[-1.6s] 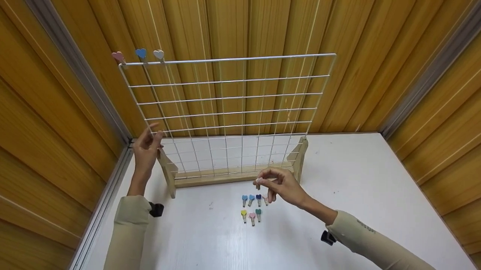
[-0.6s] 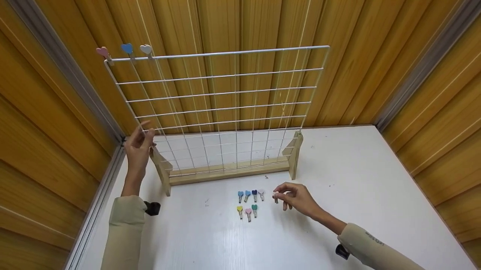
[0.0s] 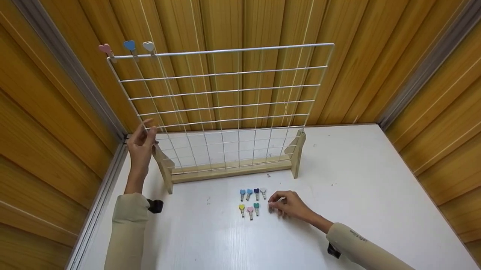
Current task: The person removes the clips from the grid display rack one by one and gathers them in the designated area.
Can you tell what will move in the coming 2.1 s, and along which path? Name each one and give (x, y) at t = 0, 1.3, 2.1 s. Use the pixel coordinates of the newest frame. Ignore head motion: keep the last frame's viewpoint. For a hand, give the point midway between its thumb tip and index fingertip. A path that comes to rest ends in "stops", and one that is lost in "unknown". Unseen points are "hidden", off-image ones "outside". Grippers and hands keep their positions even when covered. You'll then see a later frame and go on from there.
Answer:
right hand: (273, 207) (268, 201) (239, 144)

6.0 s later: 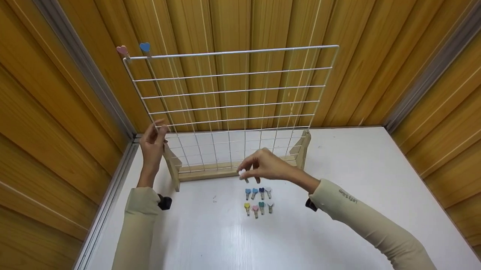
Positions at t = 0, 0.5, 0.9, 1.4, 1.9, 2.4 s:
white heart clip: (243, 175) (256, 211) (254, 223) (250, 228) stops
right hand: (243, 177) (258, 207) (256, 224) (251, 229) (252, 226) (254, 218)

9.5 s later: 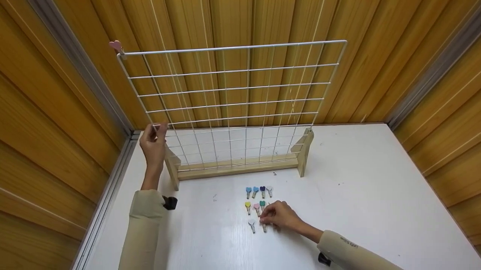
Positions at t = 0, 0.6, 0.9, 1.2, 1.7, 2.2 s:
right hand: (264, 222) (263, 222) (264, 219) (266, 209) (260, 187) (240, 168)

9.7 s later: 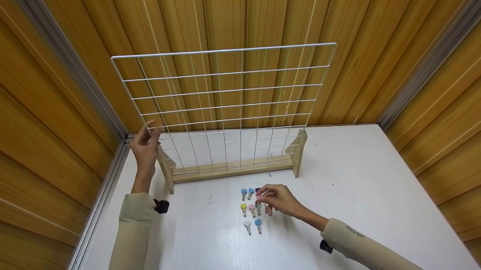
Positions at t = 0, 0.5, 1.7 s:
pink heart clip: (259, 200) (262, 205) (267, 222)
right hand: (261, 200) (263, 205) (269, 221)

